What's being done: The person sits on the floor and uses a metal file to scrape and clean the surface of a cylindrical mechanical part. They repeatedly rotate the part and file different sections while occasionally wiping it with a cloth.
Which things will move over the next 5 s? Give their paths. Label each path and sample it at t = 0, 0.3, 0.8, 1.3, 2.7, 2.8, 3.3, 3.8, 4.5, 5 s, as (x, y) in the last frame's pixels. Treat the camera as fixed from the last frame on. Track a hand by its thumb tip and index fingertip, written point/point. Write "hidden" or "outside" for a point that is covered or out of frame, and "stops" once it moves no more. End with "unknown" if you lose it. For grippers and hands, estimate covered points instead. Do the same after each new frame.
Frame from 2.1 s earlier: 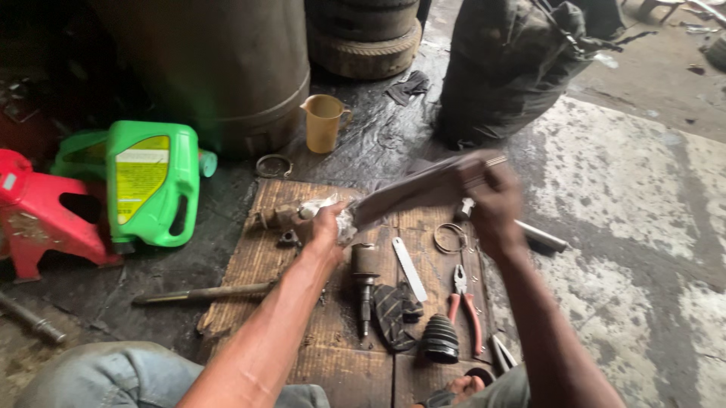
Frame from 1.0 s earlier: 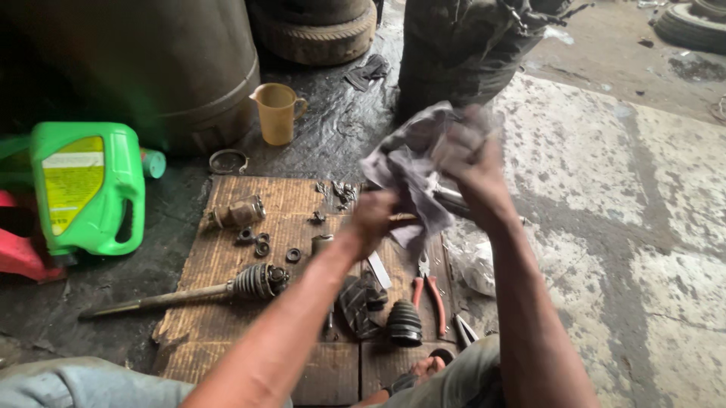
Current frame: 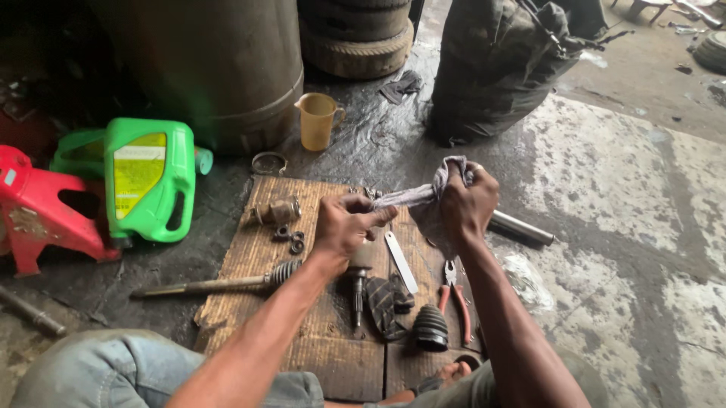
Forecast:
light purple cloth: (431, 193) (440, 195) (455, 212) (499, 235) (464, 231) stops
cylindrical metal joint housing with shaft: (361, 261) (361, 261) (361, 261) (358, 249) (301, 232) (308, 229) (290, 234) (305, 226) (271, 214) (300, 239)
black greasy rag: (386, 305) (386, 305) (386, 305) (386, 305) (325, 219) (330, 214) (311, 230) (352, 196) (325, 293) (325, 293)
left hand: (391, 211)/(385, 215) (383, 214)/(381, 201) (361, 208)/(357, 206) (368, 276)/(354, 279) (301, 248)/(304, 254) (298, 250)/(302, 261) (285, 241)/(283, 257) (283, 263)/(279, 266) (301, 253)/(288, 246) (300, 267)/(292, 266)
right hand: (449, 170)/(444, 173) (464, 171)/(457, 178) (456, 192)/(455, 178) (438, 244)/(438, 233) (322, 242)/(336, 206) (329, 231)/(338, 209) (308, 234)/(315, 222) (361, 194)/(361, 197) (394, 259)/(408, 255) (399, 267)/(411, 264)

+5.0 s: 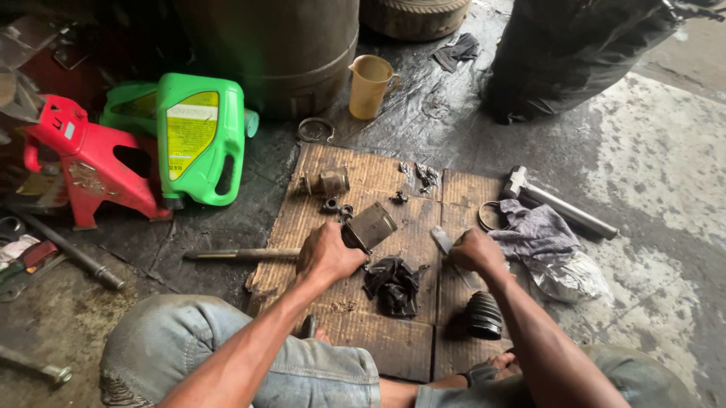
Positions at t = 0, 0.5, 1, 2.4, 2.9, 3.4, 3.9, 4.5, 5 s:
flat metal file blade: (451, 252) (428, 186) (410, 187) (398, 197) (400, 194) (413, 189) (425, 177) (405, 198) (400, 199)
left hand: (357, 252)/(348, 249) (363, 257)/(353, 244) (358, 252)/(354, 244) (359, 249)/(352, 242) (361, 249)/(357, 240) (371, 258)/(360, 247) (371, 256)/(364, 247) stops
right hand: (450, 257)/(463, 255) (427, 206)/(427, 190) (399, 198)/(399, 185) (389, 213)/(389, 213) (385, 215)/(381, 210) (401, 208)/(391, 204) (396, 207)/(393, 212) (387, 211)/(385, 205) (384, 218)/(380, 214)

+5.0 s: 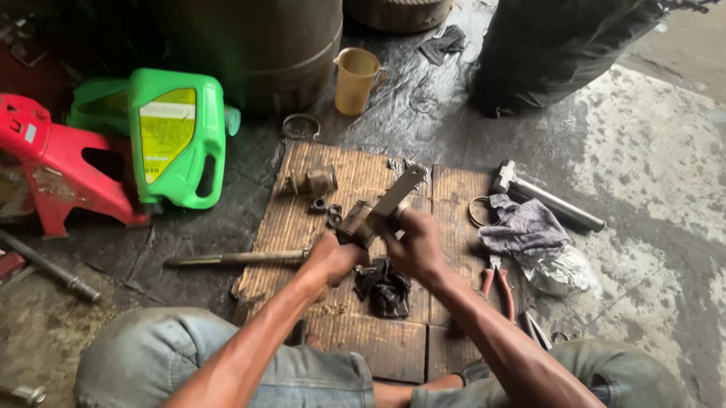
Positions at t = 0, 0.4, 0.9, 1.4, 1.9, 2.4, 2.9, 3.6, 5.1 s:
flat metal file blade: (396, 195) (397, 193) (403, 190) (398, 192) (402, 193) (412, 186) (415, 167) (414, 169) (423, 163)
left hand: (365, 251)/(362, 249) (367, 252)/(362, 247) (373, 255)/(362, 257) (379, 259)/(371, 259) (379, 253)/(367, 253) (374, 247)/(352, 250) (370, 244)/(348, 248) (373, 253)/(349, 252) (374, 253)/(351, 252)
right hand: (380, 215)/(375, 211) (384, 218)/(376, 211) (390, 213)/(389, 210) (383, 215)/(383, 214) (394, 213)/(386, 208) (396, 208)/(387, 203) (396, 200)/(393, 196) (397, 198)/(387, 196) (398, 195)/(396, 191)

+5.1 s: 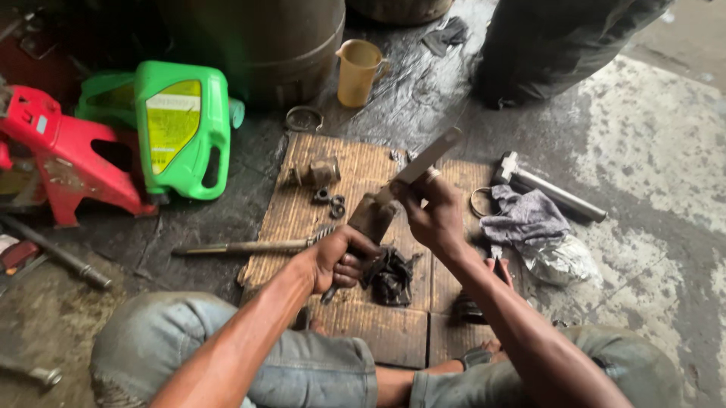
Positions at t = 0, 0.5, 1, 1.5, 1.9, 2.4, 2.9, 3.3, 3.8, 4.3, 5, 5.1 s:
flat metal file blade: (423, 162) (396, 186) (391, 186) (415, 171) (405, 182) (423, 169) (409, 186) (417, 176) (411, 175) (388, 198) (398, 199) (409, 180)
left hand: (375, 251)/(352, 250) (381, 254)/(363, 254) (380, 254)/(368, 258) (376, 259)/(364, 262) (376, 260)/(364, 262) (374, 260)/(362, 264) (381, 254)/(371, 255) (356, 247)/(350, 243) (359, 249)/(352, 242) (363, 240)/(358, 236) stops
right hand: (398, 194)/(396, 190) (389, 208)/(381, 199) (390, 206)/(389, 196) (397, 200)/(398, 196) (390, 205)/(386, 201) (403, 193)/(405, 191) (394, 208)/(389, 203) (397, 204)/(394, 206) (390, 207)/(382, 206) (383, 224)/(378, 215) (392, 212)/(385, 212) (396, 213)/(386, 210)

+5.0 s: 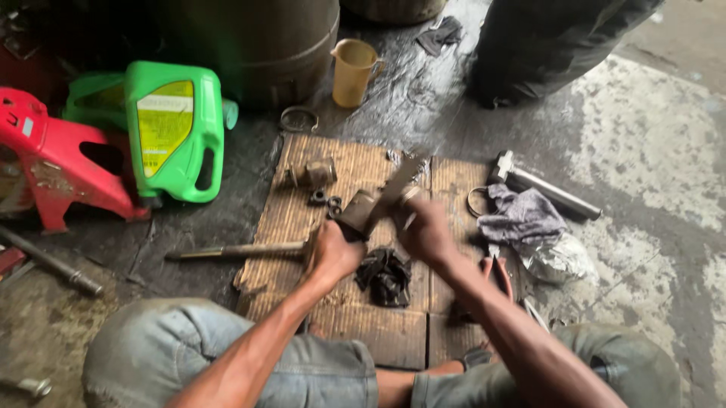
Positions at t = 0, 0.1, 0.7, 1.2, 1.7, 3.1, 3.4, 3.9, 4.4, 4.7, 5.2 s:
cylindrical metal joint housing with shaft: (358, 213) (363, 200) (360, 202) (358, 210) (367, 210) (369, 207) (369, 216) (358, 202) stops
flat metal file blade: (396, 187) (407, 168) (402, 173) (392, 183) (411, 171) (416, 154) (406, 200) (420, 198) (390, 196) (390, 192) (378, 220)
right hand: (390, 201)/(383, 201) (394, 201)/(384, 199) (396, 202)/(385, 199) (385, 206)/(378, 201) (403, 197)/(395, 189) (392, 192)/(390, 182) (398, 198)/(398, 195) (423, 197)/(406, 183) (401, 201)/(395, 191) (396, 205)/(389, 201) (389, 223)/(387, 224)

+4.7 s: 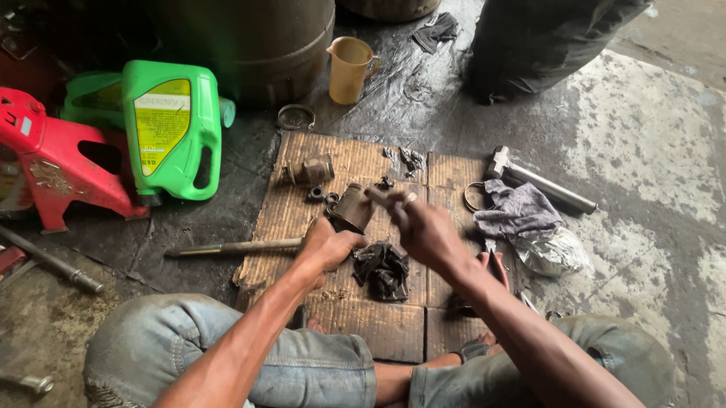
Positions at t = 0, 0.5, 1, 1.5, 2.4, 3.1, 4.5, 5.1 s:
flat metal file blade: (386, 202) (375, 230) (382, 217) (390, 214) (367, 241) (374, 234) (383, 214) (379, 230)
right hand: (391, 215)/(385, 211) (385, 233)/(384, 233) (403, 232)/(411, 234) (397, 230)/(408, 242) (379, 242)/(384, 248) (397, 251)/(391, 235) (393, 235)/(394, 234) (388, 241)/(392, 241)

